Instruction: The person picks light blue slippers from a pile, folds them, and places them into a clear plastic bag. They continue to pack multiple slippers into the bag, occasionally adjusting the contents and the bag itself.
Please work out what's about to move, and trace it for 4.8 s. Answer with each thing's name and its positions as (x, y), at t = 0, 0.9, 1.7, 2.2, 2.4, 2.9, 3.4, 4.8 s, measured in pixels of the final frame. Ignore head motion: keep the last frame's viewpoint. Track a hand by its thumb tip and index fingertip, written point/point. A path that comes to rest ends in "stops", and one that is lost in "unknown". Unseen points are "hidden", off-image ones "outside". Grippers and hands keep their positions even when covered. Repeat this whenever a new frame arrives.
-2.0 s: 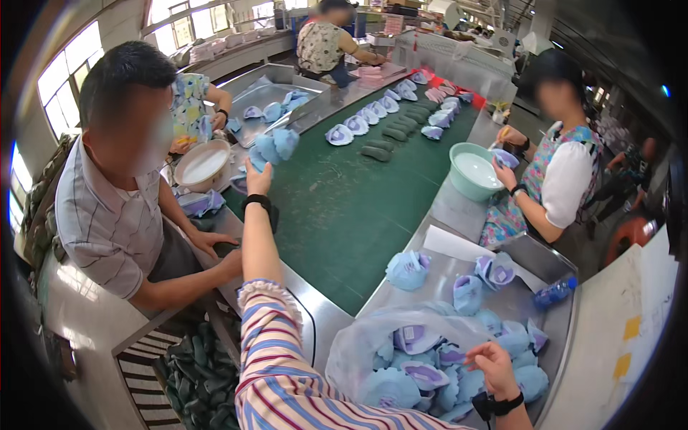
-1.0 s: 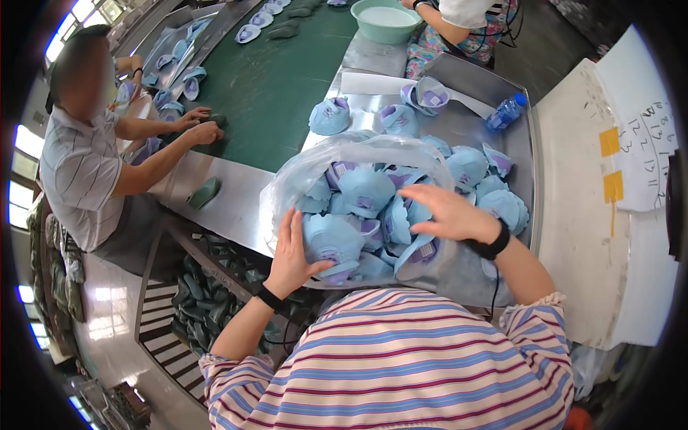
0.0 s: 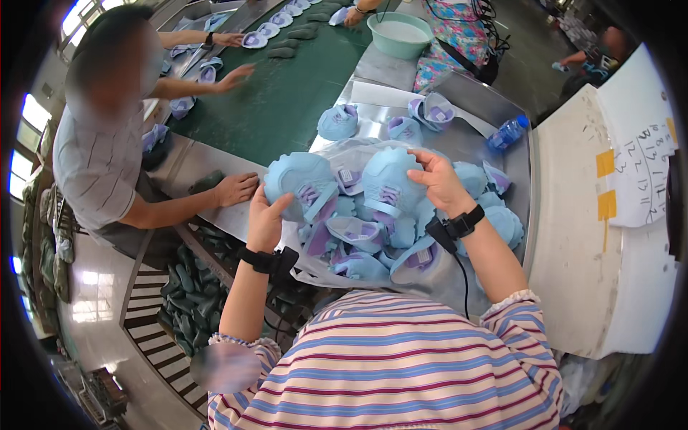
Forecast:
light blue shoe upper: (301, 185) (362, 218) hidden hidden hidden hidden hidden hidden
light blue shoe upper: (391, 183) (509, 205) (494, 204) (514, 214) (496, 229) (417, 211) (409, 226) (407, 223)
light blue shoe upper: hidden hidden (399, 216) (399, 209) (394, 169) (394, 170) (403, 177) (401, 195)
left hand: (288, 195)/(281, 176) (335, 230)/(340, 212) (387, 221)/(399, 188) (373, 201)/(382, 196) (381, 171)/(369, 141) (402, 175)/(396, 146) (396, 184)/(396, 182) (398, 224)/(394, 201)
right hand: (408, 173)/(402, 151) (537, 183)/(533, 179) (523, 191)/(518, 188) (552, 217)/(547, 208) (534, 219)/(528, 206) (450, 176)/(436, 169) (428, 210)/(424, 204) (430, 222)/(430, 192)

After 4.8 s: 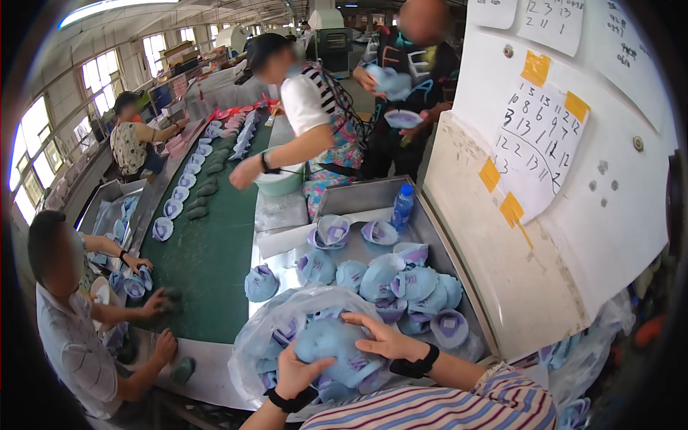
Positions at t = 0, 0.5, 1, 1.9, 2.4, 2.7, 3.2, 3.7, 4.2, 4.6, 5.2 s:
light blue shoe upper: (339, 353) (319, 340) (199, 280) hidden hidden hidden hidden hidden hidden hidden hidden
light blue shoe upper: (320, 336) (297, 330) (188, 277) hidden hidden hidden hidden hidden hidden hidden hidden
stack of blue and purple shoe uppers: hidden hidden hidden (413, 161) (397, 182) (376, 238) (417, 301) (503, 370) (546, 429) (569, 397) (550, 428)
light blue shoe on a green last: hidden hidden hidden hidden (391, 205) (395, 290) (440, 345) (465, 402) outside outside outside
left hand: (330, 358)/(320, 342) (316, 344)/(305, 324) (184, 280)/(172, 286) (373, 195)/(343, 164) (373, 211)/(372, 190) (321, 282)/(369, 267) (387, 360)/(417, 329) (469, 401)/(480, 357) outside/(545, 414) (554, 405)/(558, 399) (531, 425)/(550, 417)
right hand: (355, 344)/(344, 321) (351, 348)/(342, 323) (358, 339)/(351, 325) (445, 183)/(448, 173) (410, 251)/(415, 222) (435, 298)/(424, 289) (471, 361)/(476, 329) (512, 383)/(518, 356) outside/(551, 418) outside outside

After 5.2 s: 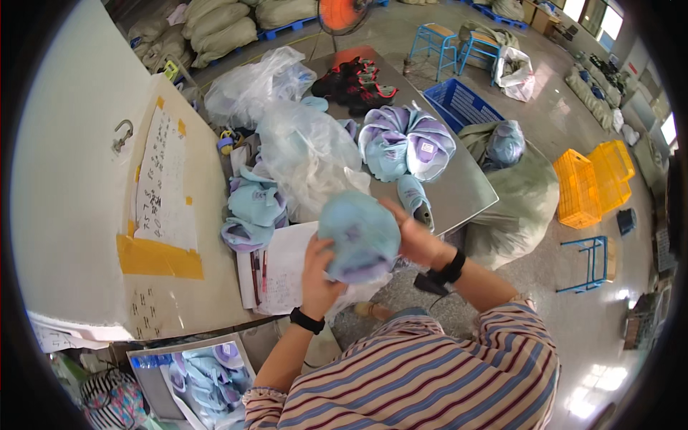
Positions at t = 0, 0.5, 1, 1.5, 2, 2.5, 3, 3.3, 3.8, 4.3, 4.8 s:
stack of blue and purple shoe uppers: (358, 236) (396, 198) (392, 202) hidden hidden hidden hidden hidden hidden hidden hidden
light blue shoe upper: hidden hidden hidden hidden outside outside outside (206, 424) outside outside outside
bunch of light blue shoe uppers: hidden hidden hidden hidden hidden outside (270, 415) outside outside outside hidden
left hand: (341, 269)/(332, 248) (365, 294)/(360, 267) (301, 362)/(290, 343) (260, 426)/(250, 422) outside outside (303, 422)/(276, 413) outside outside outside outside
right hand: (402, 226)/(380, 204) (402, 200)/(409, 183) (400, 209)/(397, 190) (265, 373)/(251, 379) outside (271, 419)/outside (207, 429)/(209, 427) (196, 419)/(197, 418) outside outside outside

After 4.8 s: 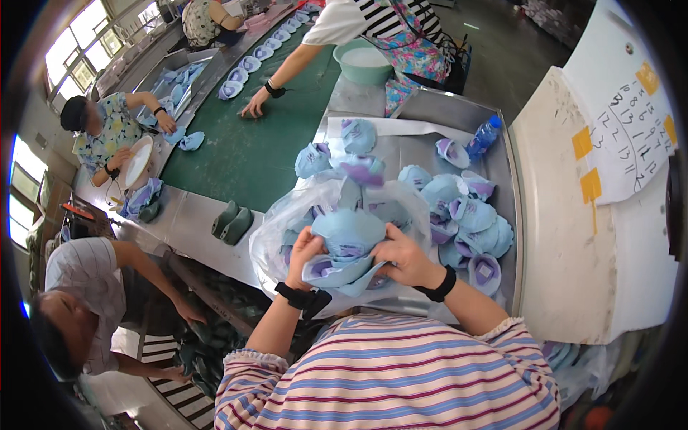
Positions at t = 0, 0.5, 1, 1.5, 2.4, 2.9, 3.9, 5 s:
light blue shoe upper: (346, 249) (471, 206) (400, 240) (490, 226) (435, 183) (298, 142) hidden hidden
light blue shoe upper: hidden (337, 217) (369, 220) (365, 143) (357, 136) stops
light blue shoe upper: hidden hidden hidden hidden hidden hidden (325, 215) (320, 201)
light blue shoe upper: hidden hidden hidden hidden hidden hidden (377, 218) (433, 194)
left hand: (318, 236)/(324, 225) (336, 231)/(320, 217) (369, 237)/(372, 217) (362, 154)/(360, 148) (401, 124)/(401, 122) (280, 129)/(267, 118) (312, 236)/(311, 200) (312, 199)/(306, 201)
right hand: (376, 272)/(378, 265) (487, 202)/(482, 194) (419, 235)/(407, 219) (512, 225)/(507, 214) (459, 177)/(453, 168) (403, 178)/(401, 169) (383, 223)/(370, 200) (423, 166)/(402, 156)

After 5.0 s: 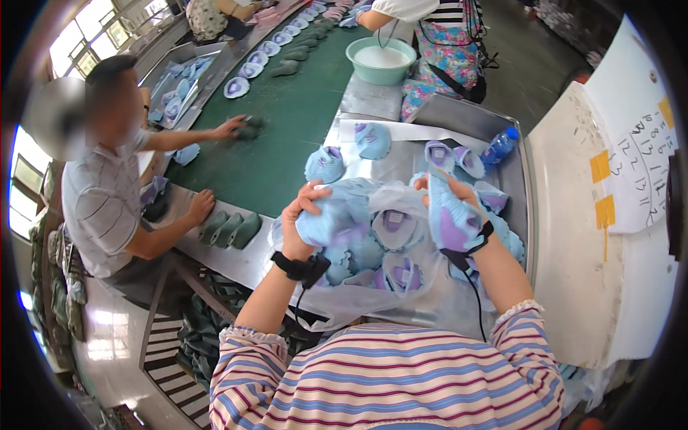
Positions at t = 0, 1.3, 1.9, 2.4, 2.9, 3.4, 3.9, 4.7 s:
light blue shoe upper: (335, 213) (297, 121) hidden hidden hidden hidden hidden hidden
light blue shoe upper: (454, 215) (424, 264) (405, 207) (320, 184) hidden hidden hidden hidden
light blue shoe upper: (325, 164) (332, 166) (304, 115) stops
left hand: (328, 214)/(322, 216) (335, 185)/(322, 158) (345, 155)/(345, 149) (310, 177)/(310, 175) (245, 131)/(246, 127) (315, 288)/(313, 263) (300, 284)/(288, 278) (335, 258)/(313, 231)
right hand: (446, 186)/(423, 173) (449, 247)/(445, 234) (434, 198)/(432, 183) (400, 205)/(394, 198) (429, 225)/(423, 219) (400, 242)/(395, 223) (324, 259)/(305, 232) (366, 242)/(338, 232)

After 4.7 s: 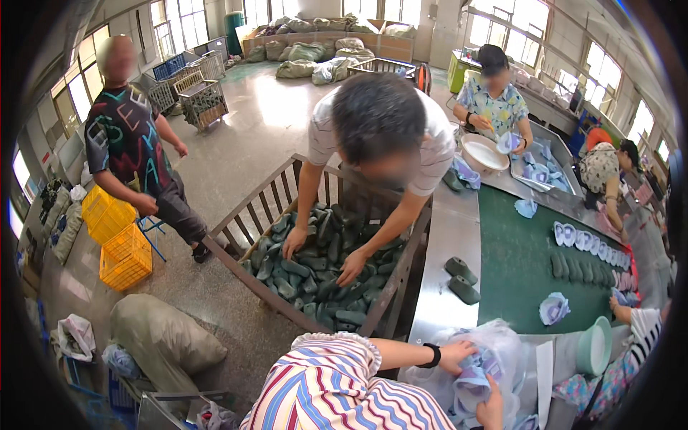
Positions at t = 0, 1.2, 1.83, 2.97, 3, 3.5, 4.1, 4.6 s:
clear plastic bag of shoe uppers: (473, 371) (473, 371) (473, 371) (471, 384) (470, 378) (454, 388) stops
light blue shoe upper: (473, 365) (493, 347) (518, 377) (561, 326) stops
light blue shoe upper: hidden (465, 406) (499, 368) (545, 338) stops
light blue shoe upper: hidden hidden hidden (479, 399) (479, 399) (476, 394) (487, 394) (499, 400)
light blue shoe upper: hidden hidden hidden (476, 376) (476, 376) (470, 365) (465, 367) (503, 373)
left hand: (455, 374)/(475, 350) (485, 333)/(492, 329) (534, 347)/(537, 343) (479, 364)/(485, 355) (471, 355)/(479, 341) (458, 368)/(477, 346) (446, 367)/(474, 357) (499, 371)/(506, 367)
right hand: (484, 399)/(492, 377) (456, 418)/(485, 397) (537, 385)/(533, 369) (514, 374)/(511, 374) (503, 374)/(496, 378) (447, 376)/(476, 367) (474, 416)/(492, 399) (502, 406)/(528, 390)

